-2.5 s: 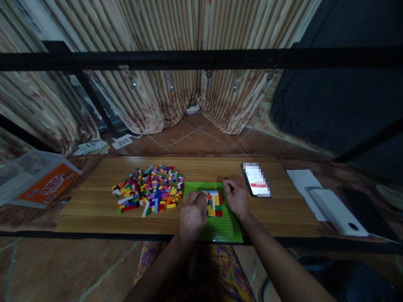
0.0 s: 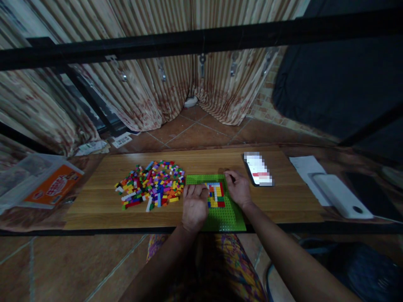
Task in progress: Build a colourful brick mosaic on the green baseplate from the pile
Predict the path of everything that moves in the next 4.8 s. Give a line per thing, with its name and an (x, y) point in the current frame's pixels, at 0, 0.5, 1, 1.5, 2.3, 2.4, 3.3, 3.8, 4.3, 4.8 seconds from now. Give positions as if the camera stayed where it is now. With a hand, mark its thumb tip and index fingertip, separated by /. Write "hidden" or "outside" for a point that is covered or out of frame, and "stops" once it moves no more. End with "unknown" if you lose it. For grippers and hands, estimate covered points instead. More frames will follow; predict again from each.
left hand: (207, 195)/(209, 194) (207, 195)/(210, 195) (202, 195)/(203, 189) (205, 204)/(208, 195) (205, 207)/(209, 195) (204, 207)/(209, 195) (182, 176)/(184, 175) (178, 174)/(180, 172) (172, 169)/(173, 165) (166, 180)/(165, 178)

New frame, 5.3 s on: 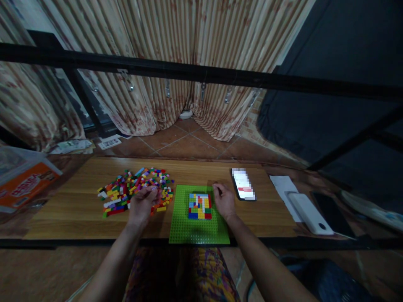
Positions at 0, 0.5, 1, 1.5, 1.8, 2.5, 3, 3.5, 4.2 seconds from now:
small purple brick: (154, 190) (152, 188) (149, 186) (152, 188) (165, 191) (195, 210) (192, 208) (198, 207) hidden
left hand: (159, 190)/(158, 188) (156, 187)/(155, 185) (152, 186)/(153, 183) (155, 188)/(156, 184) (167, 193)/(166, 189) (195, 213)/(198, 213) (191, 211)/(193, 210) (196, 212)/(197, 204) (199, 208)/(200, 206)

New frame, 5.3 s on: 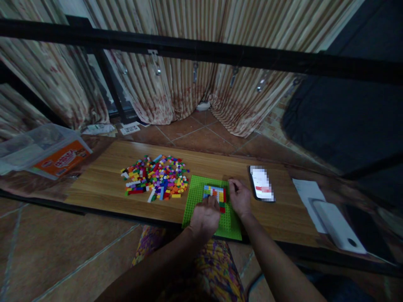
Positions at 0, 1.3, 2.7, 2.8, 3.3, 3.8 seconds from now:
left hand: (212, 208)/(215, 206) (158, 206)/(162, 202) (164, 187)/(165, 185) stops

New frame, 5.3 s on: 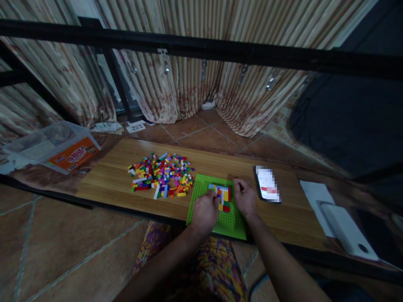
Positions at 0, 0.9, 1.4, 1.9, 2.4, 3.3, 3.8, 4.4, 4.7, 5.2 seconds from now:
long yellow brick: (181, 195) (181, 195) (181, 195) (181, 195) (181, 195) (181, 195) (181, 195) (181, 195) (184, 195) (199, 201)
left hand: (218, 198)/(219, 200) (218, 199)/(216, 200) (220, 200)/(217, 200) (218, 203)/(218, 201) (218, 200)/(216, 201) (215, 209)/(220, 198) (206, 213)/(212, 198) (180, 197)/(180, 193) (180, 197)/(180, 196) (196, 203)/(198, 201)

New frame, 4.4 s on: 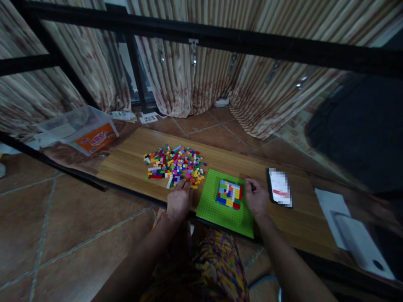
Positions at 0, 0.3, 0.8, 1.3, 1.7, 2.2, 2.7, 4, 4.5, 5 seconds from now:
long yellow brick: (194, 187) (195, 187) (210, 195) (223, 192) (223, 192) (224, 192) (224, 195) (223, 195) (223, 195) hidden
long white brick: (169, 182) (169, 182) (169, 182) (169, 182) (169, 182) (169, 182) (169, 182) (170, 179) (217, 190) (229, 184)
left hand: (192, 189)/(191, 185) (192, 189)/(191, 188) (206, 196)/(208, 195) (222, 195)/(227, 198) (221, 195)/(226, 199) (221, 198)/(226, 197) (217, 202)/(227, 196) (185, 188)/(187, 187) (217, 191)/(222, 193) (228, 192)/(230, 193)

